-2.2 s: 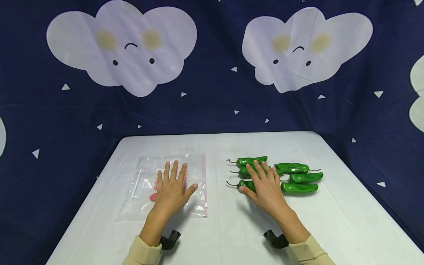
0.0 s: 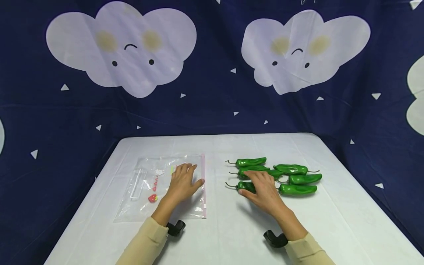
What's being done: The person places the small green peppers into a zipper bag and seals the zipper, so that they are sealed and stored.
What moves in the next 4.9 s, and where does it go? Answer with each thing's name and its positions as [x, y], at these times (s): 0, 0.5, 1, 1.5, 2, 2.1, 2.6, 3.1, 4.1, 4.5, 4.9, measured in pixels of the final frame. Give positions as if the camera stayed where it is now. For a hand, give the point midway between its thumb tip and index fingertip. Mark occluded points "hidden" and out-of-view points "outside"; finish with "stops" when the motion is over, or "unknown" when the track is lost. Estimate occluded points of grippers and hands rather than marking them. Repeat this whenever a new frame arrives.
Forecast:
right hand: [242, 182] [234, 182] [228, 181] [225, 180] [221, 178] [221, 178] [219, 178] [218, 179] [217, 181] [216, 181] [213, 181]

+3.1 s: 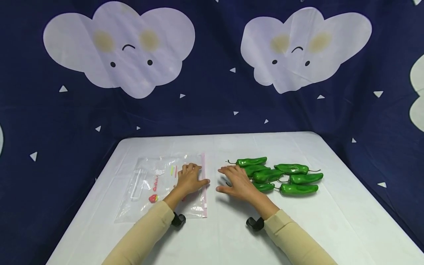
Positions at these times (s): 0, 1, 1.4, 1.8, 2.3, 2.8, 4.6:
right hand: [218, 179] [217, 182] [216, 181] [214, 181] [210, 181] [206, 181] unknown

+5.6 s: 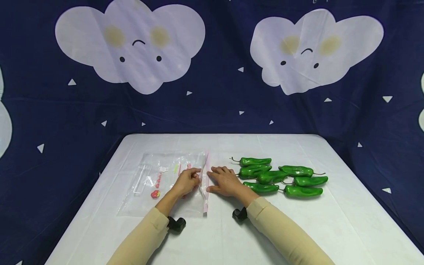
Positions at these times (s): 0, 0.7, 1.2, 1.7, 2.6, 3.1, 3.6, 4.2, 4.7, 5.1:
left hand: [202, 176] [200, 174] [199, 174] [197, 172] [194, 169] [194, 169] [193, 169] stops

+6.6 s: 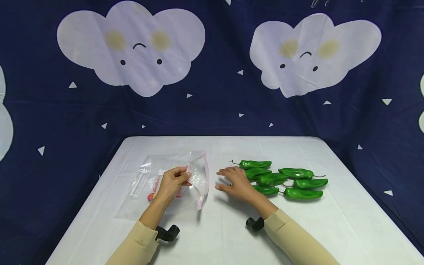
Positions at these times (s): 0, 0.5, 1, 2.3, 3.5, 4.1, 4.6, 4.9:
small green pepper: [260, 191] [260, 191] [260, 191] [258, 191] [259, 190] [255, 182] [247, 176] [245, 173]
left hand: [191, 172] [188, 170] [187, 168] [185, 164] stops
right hand: [217, 180] [227, 183] [244, 179] [261, 190] [265, 191] [262, 184] [255, 177] [254, 174]

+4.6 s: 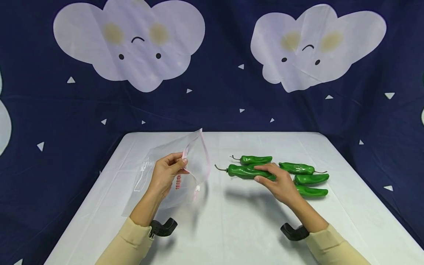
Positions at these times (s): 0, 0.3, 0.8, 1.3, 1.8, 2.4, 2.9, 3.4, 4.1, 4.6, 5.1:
clear zipper bag with pink seal: [169, 174] [169, 174] [172, 175] [172, 175] [173, 175] stops
small green pepper: [248, 172] [246, 169] [238, 164] [227, 164] [221, 164] [215, 164] [209, 164] [205, 165] [200, 168] [191, 175] [182, 178]
left hand: [187, 158] [187, 158] [190, 159] [191, 159] [191, 158] [193, 157] [195, 158] [195, 158] [196, 157] [194, 156] [191, 155]
right hand: [256, 173] [255, 170] [246, 166] [233, 164] [226, 163] [220, 163] [215, 162] [210, 162] [205, 165] [205, 164] [221, 160]

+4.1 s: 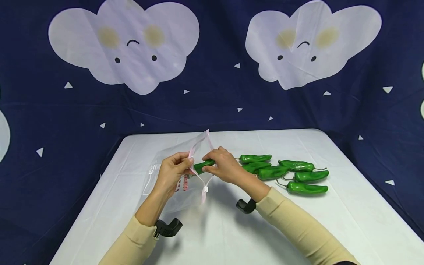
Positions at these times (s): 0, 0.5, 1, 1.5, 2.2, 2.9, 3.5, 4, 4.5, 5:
small green pepper: [198, 169] [189, 175] [180, 178] [177, 180] [174, 182] [171, 184] [167, 185] [165, 186] stops
right hand: [203, 165] [203, 164] [219, 160] [239, 165] [273, 177] [299, 183] [311, 187] [313, 191] stops

